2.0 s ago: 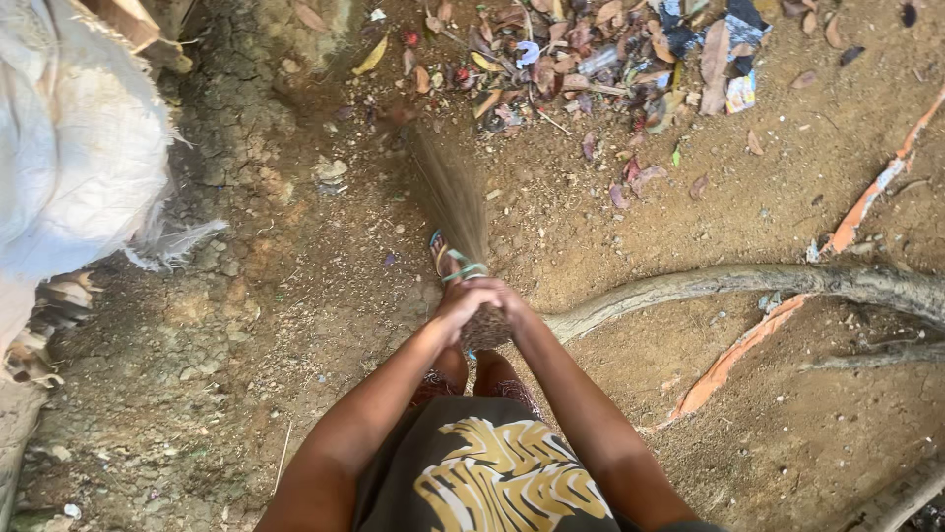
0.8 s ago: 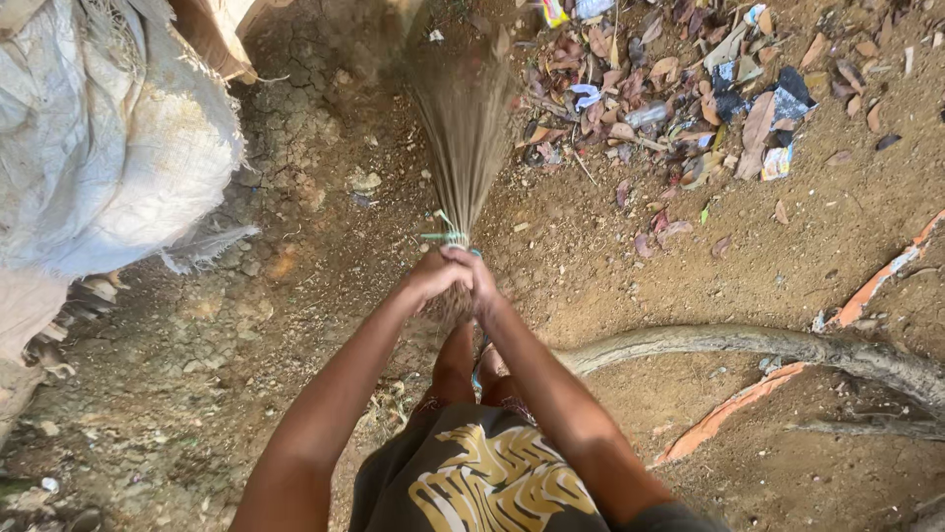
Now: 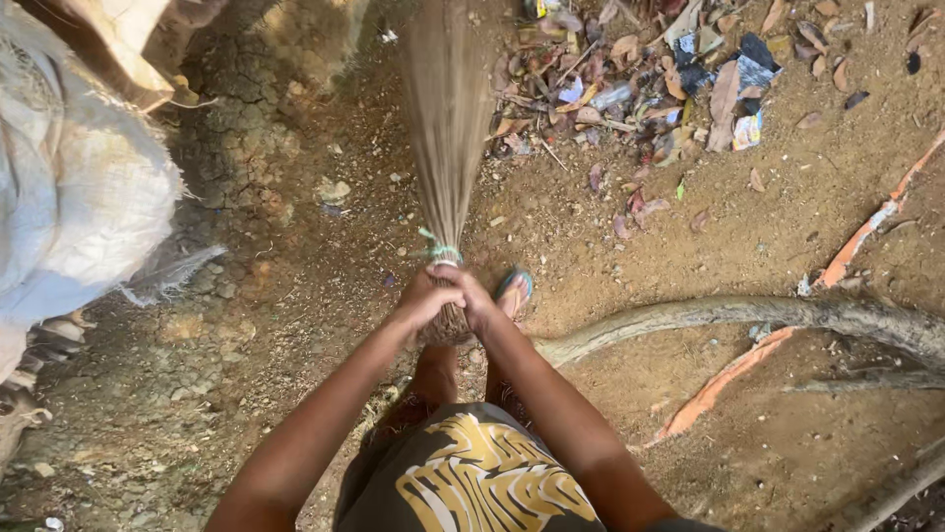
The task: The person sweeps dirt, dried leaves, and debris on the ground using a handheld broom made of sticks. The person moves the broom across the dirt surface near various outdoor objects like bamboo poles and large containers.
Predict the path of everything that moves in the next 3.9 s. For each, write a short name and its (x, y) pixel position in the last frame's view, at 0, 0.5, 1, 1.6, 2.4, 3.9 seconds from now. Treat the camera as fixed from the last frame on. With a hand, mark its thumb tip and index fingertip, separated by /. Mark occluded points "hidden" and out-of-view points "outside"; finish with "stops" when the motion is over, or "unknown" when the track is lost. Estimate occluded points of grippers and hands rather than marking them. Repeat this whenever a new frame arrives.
stick broom with green tie: (446, 177) (650, 157) (617, 234) (747, 232) (697, 246) (776, 115)
pile of dried leaves and litter: (635, 81) (713, 57) (775, 58) (845, 70) outside outside
left hand: (464, 299)/(465, 272) (664, 258)/(660, 248) (707, 315)/(682, 306) (688, 318)/(693, 313) (663, 273)/(655, 264) (759, 116)/(719, 120)
right hand: (440, 274)/(434, 274) (631, 223)/(625, 221) (648, 298)/(632, 298) (673, 286)/(661, 283) (656, 240)/(627, 226) (749, 95)/(725, 82)

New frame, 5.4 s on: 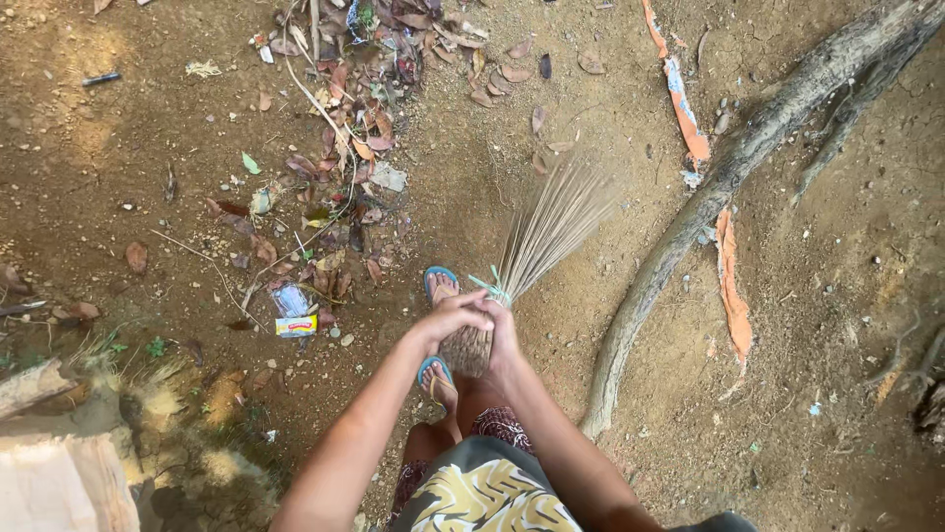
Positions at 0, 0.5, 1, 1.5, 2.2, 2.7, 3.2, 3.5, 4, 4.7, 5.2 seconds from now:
stick broom with green tie: (529, 259) (526, 178) (427, 152) (381, 378) (416, 408) (439, 358) (357, 374) (313, 496) (257, 484) (201, 437) (248, 406)
pile of dried leaves and litter: (347, 126) (347, 126) (347, 126) (347, 126) (347, 126) (347, 126) (322, 252) outside stops
left hand: (486, 322)/(482, 284) (491, 266)/(483, 230) (427, 274)/(416, 251) (334, 434)/(332, 426) (351, 477)/(352, 464) (363, 492)/(361, 475) (345, 508)/(347, 488) outside outside/(328, 521) (223, 473)/(262, 436) (296, 439)/(322, 410)
right hand: (477, 298)/(467, 291) (482, 244)/(474, 240) (444, 265)/(434, 255) (428, 401)/(432, 400) (468, 415)/(482, 412) (491, 388)/(501, 384) (407, 435)/(413, 421) (351, 491)/(358, 488) (331, 509)/(344, 507) (258, 448)/(267, 450) (304, 412)/(314, 409)

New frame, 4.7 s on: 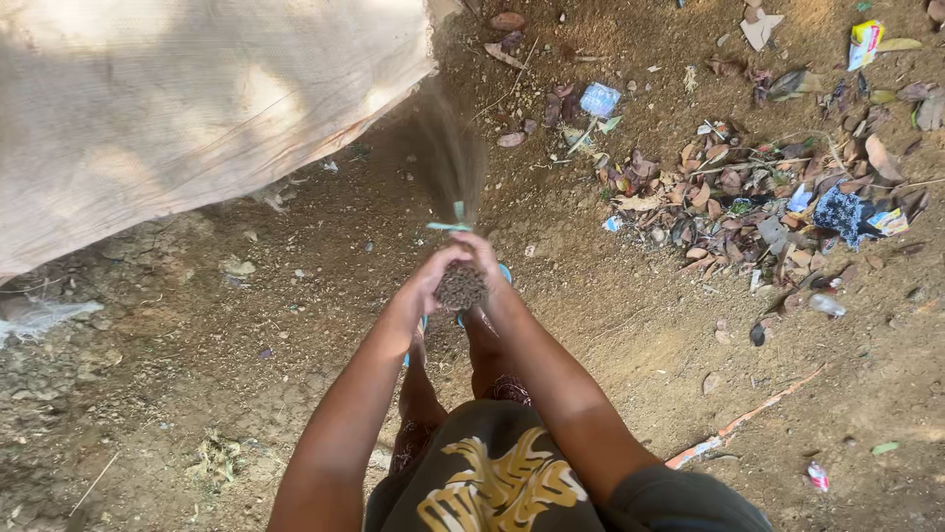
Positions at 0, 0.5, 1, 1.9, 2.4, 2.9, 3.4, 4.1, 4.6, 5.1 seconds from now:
stick broom with green tie: (455, 199) (488, 235) (504, 238) (693, 290) (550, 202) (538, 144) (576, 98) (721, 139) outside outside
pile of dried leaves and litter: (753, 199) (753, 199) (753, 199) (811, 248) (765, 209) (765, 209) (765, 209) (860, 133) (772, 214) (772, 214)
left hand: (466, 255)/(470, 258) (503, 310)/(501, 305) (510, 322)/(509, 311) (523, 287)/(525, 282) (523, 263)/(523, 270) (484, 197)/(485, 201) (489, 151)/(488, 156) (523, 141)/(525, 145) (603, 84)/(590, 85) (567, 5)/(561, 30)
right hand: (439, 244)/(432, 246) (489, 284)/(481, 284) (501, 294)/(496, 297) (660, 335)/(652, 332) (550, 255)/(542, 259) (527, 219)/(517, 224) (564, 196)/(561, 200) (690, 173)/(674, 181) (580, 49)/(562, 66) outside/(526, 11)

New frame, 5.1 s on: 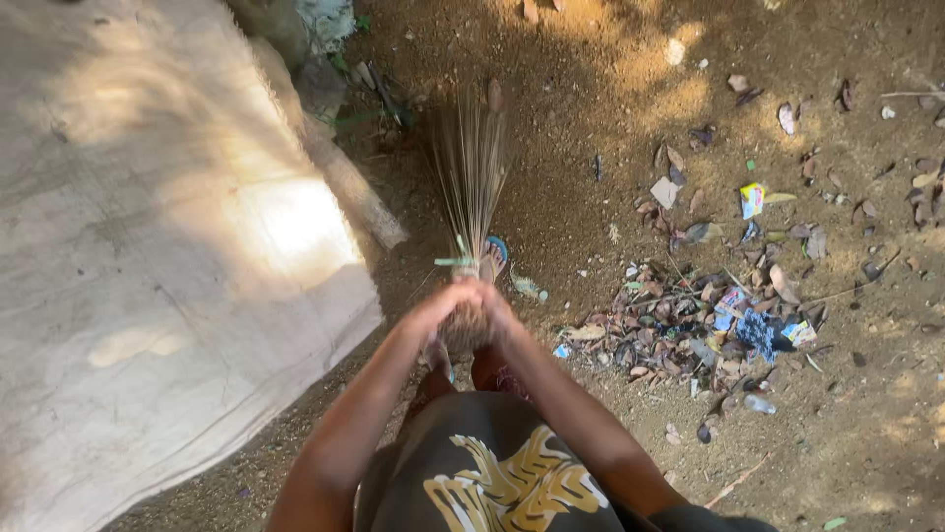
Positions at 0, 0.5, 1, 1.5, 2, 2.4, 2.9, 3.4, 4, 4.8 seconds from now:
stick broom with green tie: (470, 214) (450, 185) (477, 167) (469, 159) (525, 163) (529, 119) (472, 2) outside outside outside
left hand: (475, 306)/(476, 303) (462, 263)/(464, 258) (483, 236)/(484, 248) (500, 217)/(501, 230) (545, 242)/(540, 240) (514, 223)/(499, 210) (489, 87)/(490, 95) (513, 18)/(515, 27) outside outside
right hand: (450, 289)/(448, 286) (443, 252)/(437, 259) (464, 222)/(459, 225) (487, 201)/(478, 211) (533, 224)/(524, 237) (500, 181)/(487, 188) (474, 69)/(453, 83) (491, 13)/(473, 24) outside outside

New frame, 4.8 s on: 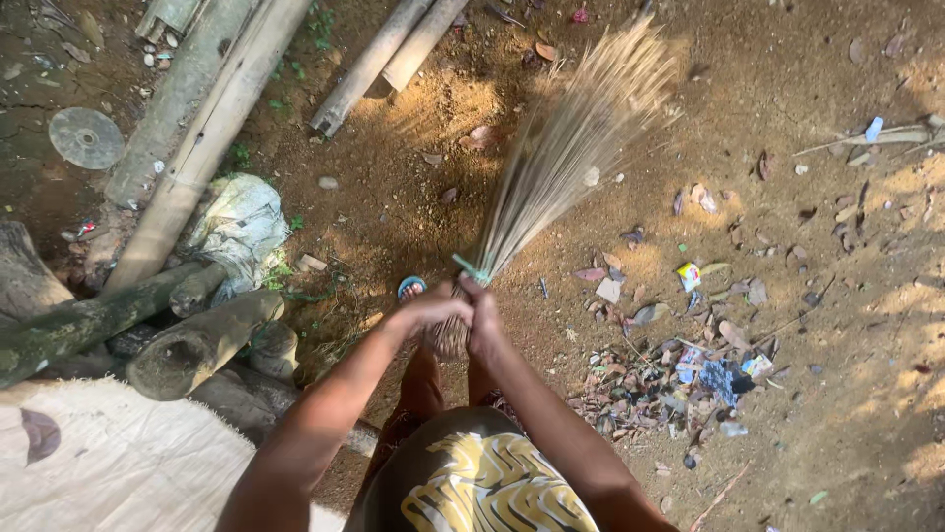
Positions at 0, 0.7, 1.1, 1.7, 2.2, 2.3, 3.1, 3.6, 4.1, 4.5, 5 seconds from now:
stick broom with green tie: (529, 207) (491, 278) (510, 268) (139, 191) (113, 43) (135, 26) (43, 113) outside outside outside outside
left hand: (470, 322)/(465, 304) (487, 380)/(475, 358) (458, 379)/(463, 359) (269, 330)/(271, 302) (198, 160)/(221, 157) (195, 187)/(216, 168) (179, 284)/(193, 256) (163, 113)/(190, 105) (170, 51)/(199, 59) (205, 88)/(228, 82) (209, 107)/(230, 111)
right hand: (466, 280)/(461, 281) (468, 341)/(458, 346) (457, 338)/(447, 339) (239, 301)/(238, 287) (183, 143)/(192, 160) (179, 157)/(185, 168) (148, 257)/(169, 259) (129, 75)/(147, 113) (149, 26)/(159, 59) (195, 59)/(187, 93) (182, 62)/(183, 82)

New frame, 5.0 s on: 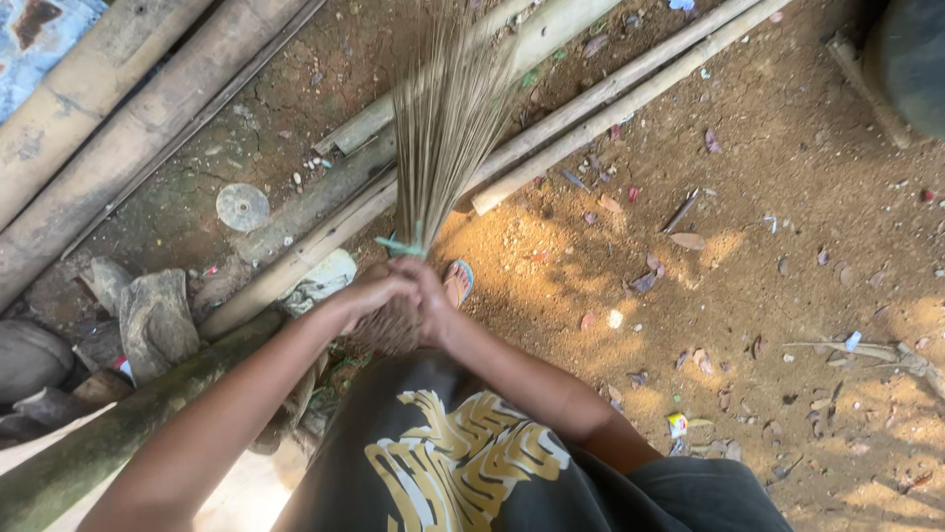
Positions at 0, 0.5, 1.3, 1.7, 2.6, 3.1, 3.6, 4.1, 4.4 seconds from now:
stick broom with green tie: (427, 185) (434, 153) outside (411, 18) (515, 50) outside outside outside outside
left hand: (414, 300)/(414, 291) (434, 239)/(429, 219) (409, 86)/(408, 89) (427, 138)/(427, 134) (454, 143)/(461, 119) (505, 83)/(500, 69) outside outside (604, 25)/(589, 30)
right hand: (399, 260)/(389, 263) (408, 202)/(399, 209) (379, 54)/(366, 73) (400, 103)/(392, 126) (442, 103)/(441, 103) (484, 59)/(473, 71) outside outside (580, 9)/(559, 20)

